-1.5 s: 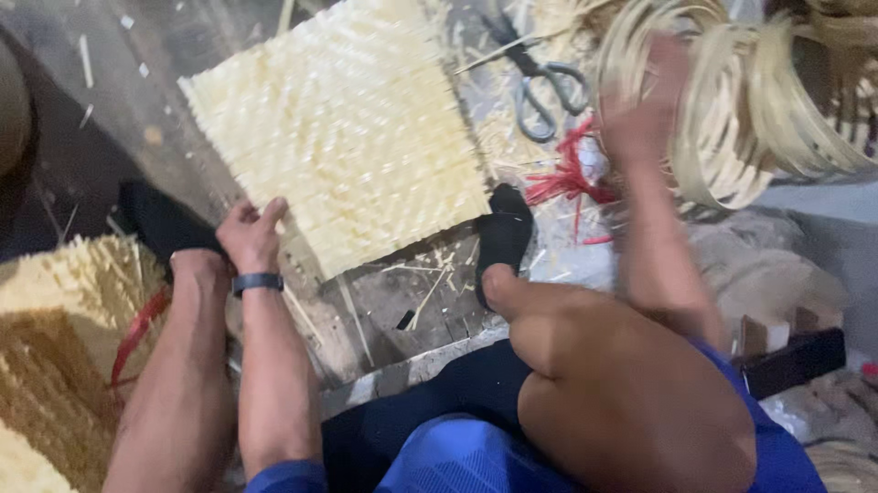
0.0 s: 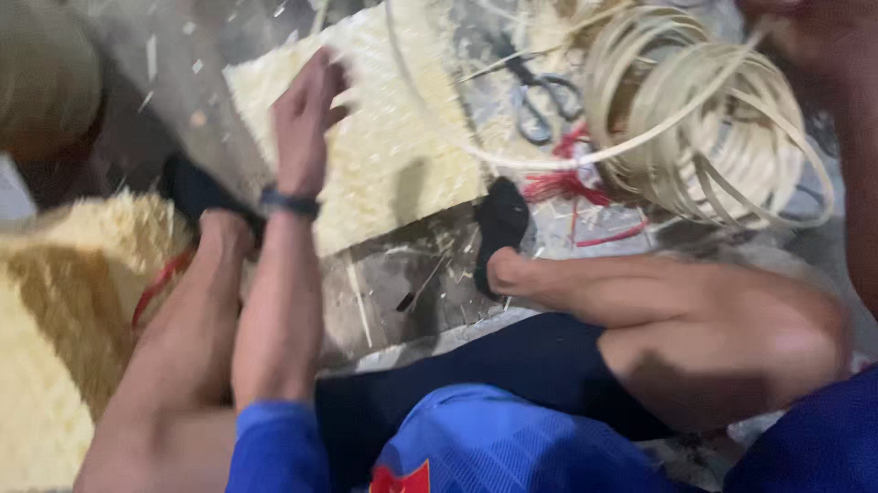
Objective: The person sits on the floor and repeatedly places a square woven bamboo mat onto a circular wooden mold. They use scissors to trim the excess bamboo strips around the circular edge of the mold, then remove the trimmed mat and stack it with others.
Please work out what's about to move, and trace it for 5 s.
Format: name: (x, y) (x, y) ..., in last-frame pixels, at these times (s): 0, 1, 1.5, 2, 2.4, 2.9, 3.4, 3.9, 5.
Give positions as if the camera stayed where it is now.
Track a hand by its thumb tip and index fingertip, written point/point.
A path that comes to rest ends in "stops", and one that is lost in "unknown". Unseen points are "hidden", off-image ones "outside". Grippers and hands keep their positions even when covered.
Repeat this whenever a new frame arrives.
woven bamboo mat: (364, 126) (364, 126) (364, 126) (364, 126) (364, 126) (362, 109) (351, 95) (368, 128) (366, 133)
thin bamboo hoop: (569, 41) (358, 114) (366, 134) (369, 134) (371, 131) (353, 111) (368, 120) (358, 129) (369, 124)
left hand: (320, 83)/(318, 62) (260, 134)/(257, 130) (292, 166)/(285, 160) (296, 168)/(289, 164) (301, 169)/(292, 165) (312, 85)/(316, 65) (378, 99)/(383, 82) (328, 58)/(332, 59) (280, 93)/(267, 91)
right hand: (664, 128)/(664, 143) (443, 69)/(443, 55) (435, 94)/(430, 82) (435, 94)/(434, 83) (439, 92)/(439, 82) (372, 211)/(354, 163) (361, 170)/(370, 158) (345, 48)/(348, 53) (283, 69)/(303, 69)

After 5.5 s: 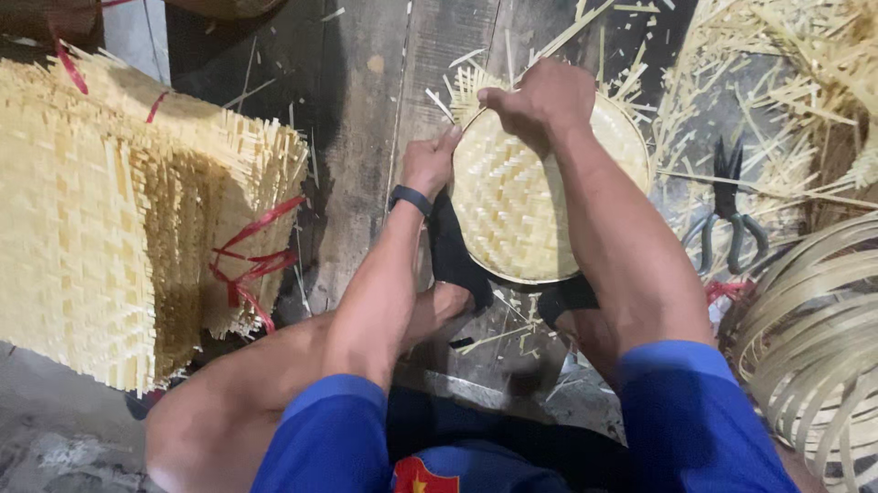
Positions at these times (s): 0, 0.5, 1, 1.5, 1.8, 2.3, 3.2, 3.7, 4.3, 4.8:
woven bamboo mat: (528, 189) (546, 192) (537, 184) (522, 199) (526, 180) (543, 178) (549, 198) (582, 215) (572, 220) (558, 215)
thin bamboo hoop: (549, 185) (546, 191) (536, 184) (525, 198) (526, 178) (541, 176) (549, 198) (576, 214) (567, 219) (554, 211)
round wooden mold: hidden hidden hidden hidden hidden hidden (547, 195) (576, 214) (567, 219) (554, 211)
metal scissors: (727, 210) (727, 210) (727, 210) (727, 210) (727, 210) (727, 210) (727, 210) (727, 210) (712, 216) (696, 231)
left hand: (459, 134)/(450, 158) (451, 139)/(446, 157) (456, 170)/(436, 146) (431, 193)/(404, 165) (417, 154)/(407, 140) (421, 136)/(436, 135) (524, 220)/(495, 179) (533, 235)/(527, 194) (627, 231)/(582, 169) (598, 248)/(591, 182)
right hand: (482, 104)/(523, 107) (466, 266)/(466, 238) (462, 258)/(459, 232) (564, 231)/(583, 209) (685, 286)/(695, 262) (677, 195)/(641, 175) (561, 186)/(553, 143) (589, 226)/(633, 185) (670, 268)/(712, 256) (672, 274)/(711, 263)

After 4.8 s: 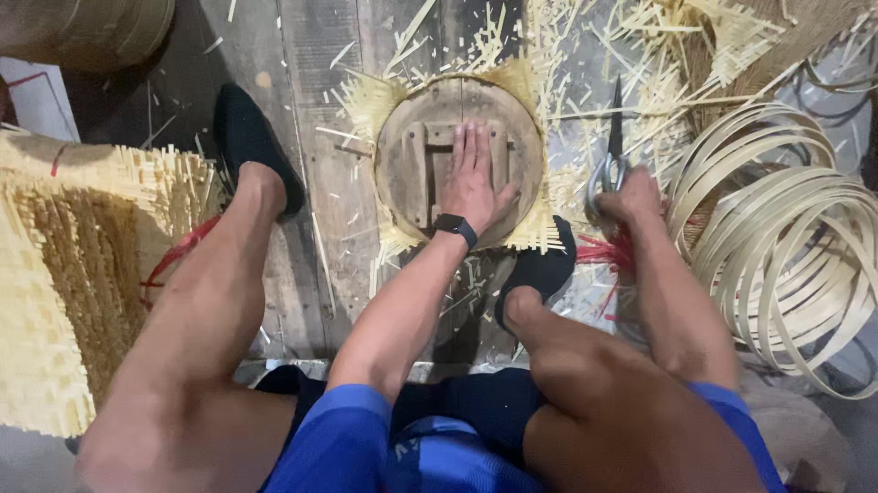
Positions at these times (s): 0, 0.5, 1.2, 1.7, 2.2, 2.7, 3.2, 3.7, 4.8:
woven bamboo mat: (460, 162) (455, 161) (456, 164) (453, 165) (448, 161) (450, 162) (450, 160) (446, 164) (438, 166)
thin bamboo hoop: (460, 162) (455, 161) (456, 164) (453, 165) (448, 161) (450, 162) (450, 160) (446, 164) (438, 166)
round wooden mold: (460, 162) (455, 163) (456, 164) (453, 165) (448, 161) (450, 162) (450, 160) (446, 165) (438, 166)
metal scissors: (613, 157) (559, 165) (577, 158) (564, 151) (560, 143) (544, 133) (531, 125) (543, 117) (531, 130)
left hand: (511, 186)/(480, 125) (507, 189)/(476, 128) (490, 209)/(485, 139) (471, 227)/(492, 156) (508, 180)/(449, 142) (495, 212)/(467, 148) (473, 227)/(468, 161) (451, 228)/(470, 171) (496, 188)/(446, 127)
right hand: (603, 202)/(635, 182) (558, 187)/(587, 174) (585, 167)/(599, 163) (562, 163)/(603, 147) (559, 158)/(594, 139) (549, 148)/(577, 146) (553, 139)/(576, 126) (552, 139)/(584, 121) (544, 143)/(564, 131)

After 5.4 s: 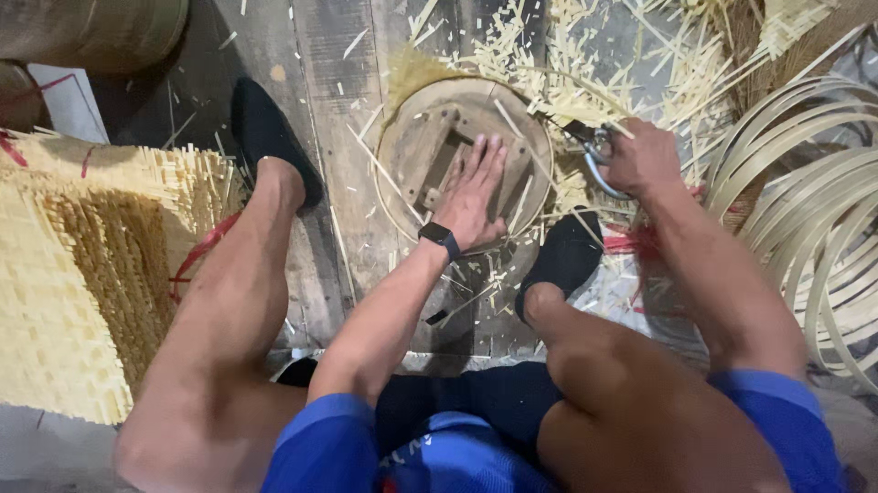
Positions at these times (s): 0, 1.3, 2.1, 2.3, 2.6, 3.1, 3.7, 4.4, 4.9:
round wooden mold: (462, 164) (459, 163) (465, 157) (464, 157) (465, 159) (468, 166) (464, 172) (462, 177) (469, 181)
metal scissors: (587, 140) (558, 127) (557, 115) (596, 125) (554, 115) (555, 117) (549, 113) (574, 102) (666, 97)
left hand: (498, 226)/(502, 147) (530, 178)/(472, 140) (513, 216)/(488, 149) (496, 231)/(495, 164) (494, 230)/(495, 164) (478, 244)/(494, 181) (457, 245)/(490, 199) (450, 232)/(484, 207) (480, 99)/(478, 85)
right hand: (588, 155)/(607, 145) (578, 141)/(592, 132) (566, 140)/(597, 121) (592, 143)/(615, 134) (567, 135)/(600, 118) (567, 144)/(593, 115) (569, 132)/(585, 109) (591, 103)/(593, 103) (583, 170)/(596, 155)

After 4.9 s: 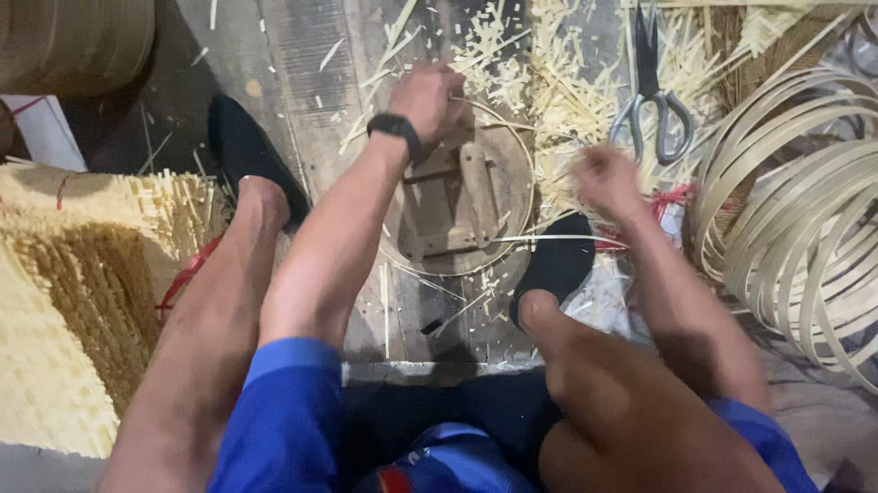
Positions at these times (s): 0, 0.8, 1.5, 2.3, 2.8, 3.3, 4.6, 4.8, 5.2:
woven bamboo mat: (450, 186) (450, 186) (447, 183) (455, 151) (426, 126) (401, 70) hidden hidden hidden
thin bamboo hoop: (450, 186) (450, 186) (447, 183) (455, 151) (428, 124) (403, 69) hidden hidden hidden
round wooden mold: (451, 189) (451, 189) (446, 187) (453, 158) (425, 141) (542, 191) (449, 171) (408, 206) (408, 206)
left hand: (458, 105)/(456, 91) (403, 112)/(394, 118) (370, 218)/(370, 229) (436, 238)/(435, 244) (377, 183)/(350, 186) (327, 113)/(322, 104) (139, 308)/(54, 303) (121, 321)/(70, 321) outside
right hand: (569, 170)/(582, 154) (531, 250)/(549, 227) (524, 210)/(532, 203) (531, 195)/(538, 197) (493, 172)/(496, 141) (596, 136)/(566, 116) (566, 166)/(531, 154) (503, 209)/(490, 214) (550, 210)/(531, 220)

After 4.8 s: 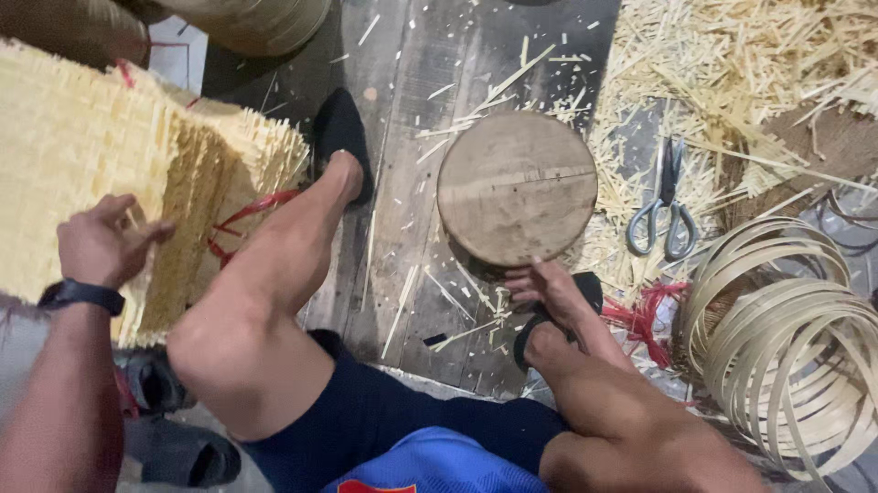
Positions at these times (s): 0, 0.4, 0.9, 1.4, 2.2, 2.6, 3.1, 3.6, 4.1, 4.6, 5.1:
woven bamboo mat: (75, 171) (77, 208) (495, 204) (519, 203) (552, 215) (517, 200) (501, 197) stops
thin bamboo hoop: hidden hidden hidden hidden hidden hidden hidden outside (675, 251) (561, 242) (527, 185)
left hand: (173, 225)/(129, 208) (32, 175)/(16, 171) (474, 305)/(481, 294) (423, 199)/(418, 195) (502, 279)/(505, 267) (430, 203)/(417, 195) (424, 198)/(408, 192) (436, 193)/(400, 162) (499, 152)/(541, 165) (386, 144)/(406, 189) (378, 151)/(402, 164)
right hand: (535, 255)/(518, 259) (569, 272)/(548, 279) (587, 244)/(584, 250) (584, 243)/(602, 237) (495, 255)/(508, 217) (504, 257)/(519, 216) (764, 438)/(800, 437) outside outside (723, 248)/(697, 217) (667, 215)/(688, 180)

